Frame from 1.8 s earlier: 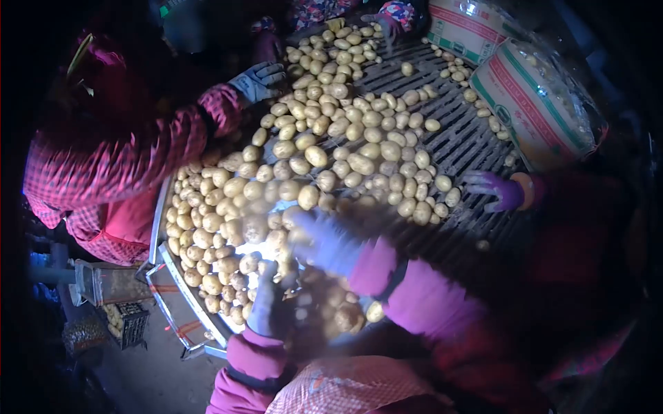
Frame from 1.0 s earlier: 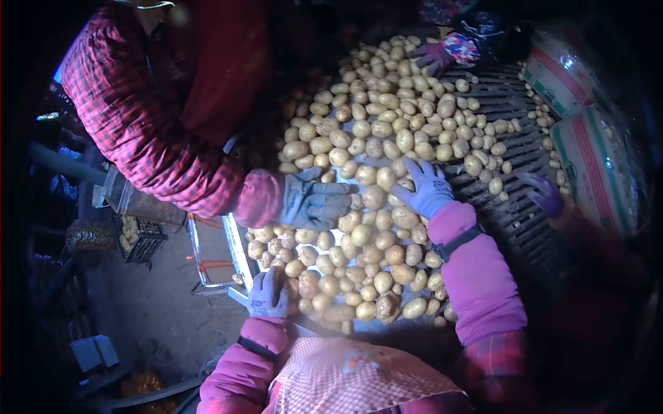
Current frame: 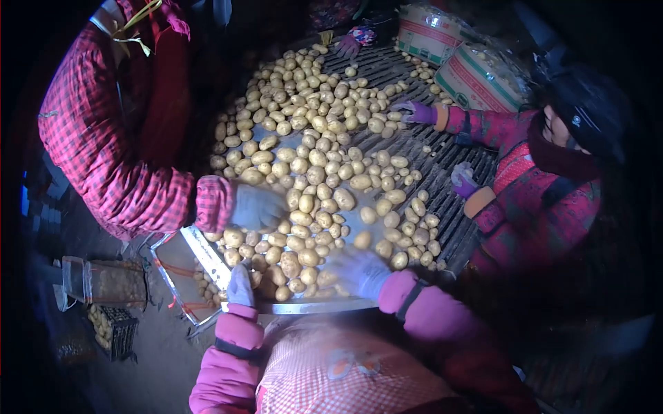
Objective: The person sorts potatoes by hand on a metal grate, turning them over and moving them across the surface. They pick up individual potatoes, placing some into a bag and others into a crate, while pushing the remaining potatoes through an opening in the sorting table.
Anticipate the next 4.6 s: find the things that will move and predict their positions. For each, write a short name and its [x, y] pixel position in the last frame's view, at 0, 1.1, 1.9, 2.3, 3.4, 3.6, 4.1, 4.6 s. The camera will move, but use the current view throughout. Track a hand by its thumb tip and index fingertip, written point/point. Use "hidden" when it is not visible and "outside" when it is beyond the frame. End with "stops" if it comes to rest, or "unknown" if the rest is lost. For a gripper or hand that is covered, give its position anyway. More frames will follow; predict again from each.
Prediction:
left hand: [239, 265]/[245, 259] [287, 277]/[302, 269] [324, 285]/[324, 252] [359, 254]/[359, 222] [421, 230]/[416, 215] [411, 235]/[410, 223] [436, 304]/[454, 292] [364, 296]/[371, 281]
right hand: [339, 287]/[328, 268] [316, 288]/[313, 265] [423, 268]/[432, 259] [422, 260]/[428, 252] [435, 270]/[437, 259] [428, 269]/[433, 257] [439, 294]/[431, 287] [500, 296]/[497, 289]

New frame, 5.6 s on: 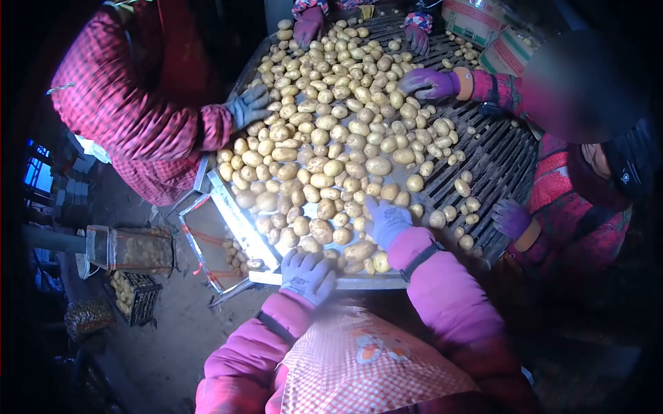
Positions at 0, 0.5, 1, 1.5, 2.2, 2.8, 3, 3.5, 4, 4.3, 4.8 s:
left hand: [332, 278]/[331, 264] [326, 269]/[324, 258] [330, 251]/[323, 244] [331, 248]/[322, 240] [402, 180]/[389, 154] [333, 227]/[317, 191] [346, 268]/[343, 227] [367, 237]/[372, 203] [321, 251]/[310, 223] stops
right hand: [368, 223]/[372, 204] [452, 262]/[446, 251] [520, 313]/[519, 304] [490, 257]/[497, 249] [476, 245]/[479, 243] [476, 246]/[479, 245] [475, 247]/[478, 246] [388, 225]/[386, 200] [430, 141]/[431, 128] [429, 138]/[434, 131] [443, 155]/[433, 152]

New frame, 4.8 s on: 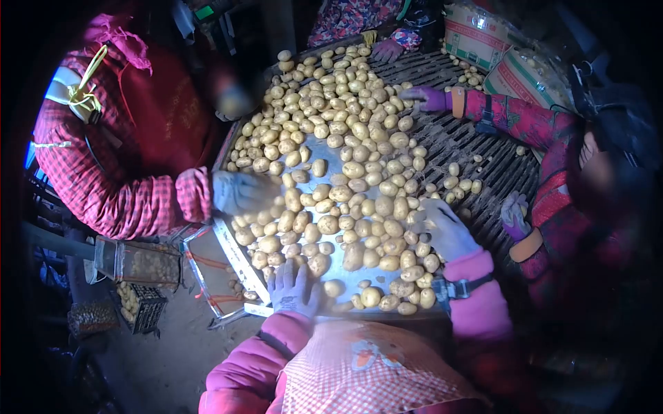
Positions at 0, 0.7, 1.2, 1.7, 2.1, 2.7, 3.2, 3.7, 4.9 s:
handful of small potatoes: hidden [362, 228] [388, 345] [414, 347] [472, 337] [522, 321] hidden hidden hidden
left hand: [317, 289]/[304, 265] [285, 294]/[273, 271] [299, 261]/[289, 248] [365, 288]/[358, 276] [456, 365]/[456, 349] [366, 313]/[368, 297] [364, 309]/[362, 293] [364, 308]/[364, 298] [293, 313]/[287, 290]
right hand: [433, 209]/[424, 204] [366, 231]/[363, 223] [394, 331]/[384, 331] [426, 335]/[408, 332] [417, 343]/[406, 341] [511, 319]/[507, 319] [468, 295]/[471, 288] [523, 331]/[521, 326] [408, 297]/[410, 278]

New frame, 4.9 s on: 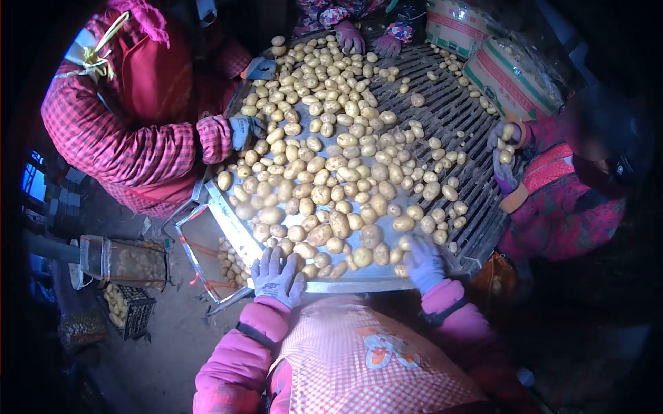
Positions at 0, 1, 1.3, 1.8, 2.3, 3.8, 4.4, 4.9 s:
yellow potato: hidden [354, 252] [418, 267] [485, 330] hidden hidden hidden hidden
left hand: [301, 279]/[293, 256] [301, 282]/[290, 256] [298, 281]/[289, 255] [285, 268]/[279, 245] [303, 277]/[293, 258] [386, 234]/[382, 204] [327, 260]/[316, 232] [321, 259]/[312, 238]
right hand: [411, 257]/[411, 238] [353, 260]/[356, 236] [421, 272]/[417, 259] [494, 315]/[494, 310] [489, 264]/[492, 259] [457, 243]/[460, 244] [460, 241]/[463, 243] [379, 261]/[379, 240]

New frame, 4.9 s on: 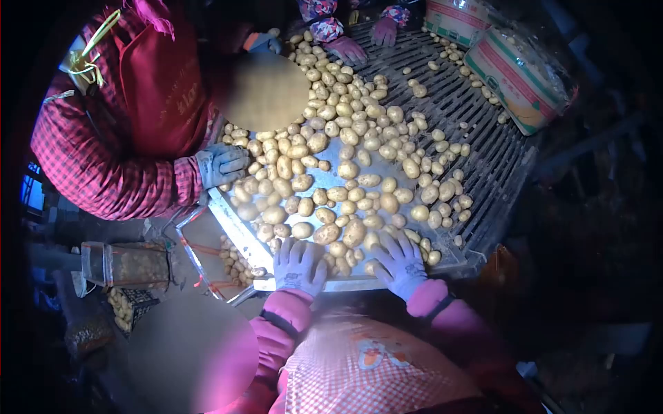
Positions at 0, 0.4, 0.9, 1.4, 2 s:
handful of large potatoes: hidden hidden [345, 216] [411, 225] [390, 219]
left hand: [322, 266]/[312, 245] [322, 266]/[312, 243] [300, 261]/[298, 244] [349, 239]/[336, 217] [333, 168]/[325, 149]
right hand: [381, 265]/[381, 245] [393, 248]/[391, 233] [345, 225]/[337, 208] [414, 207]/[399, 206] [390, 209]/[372, 210]

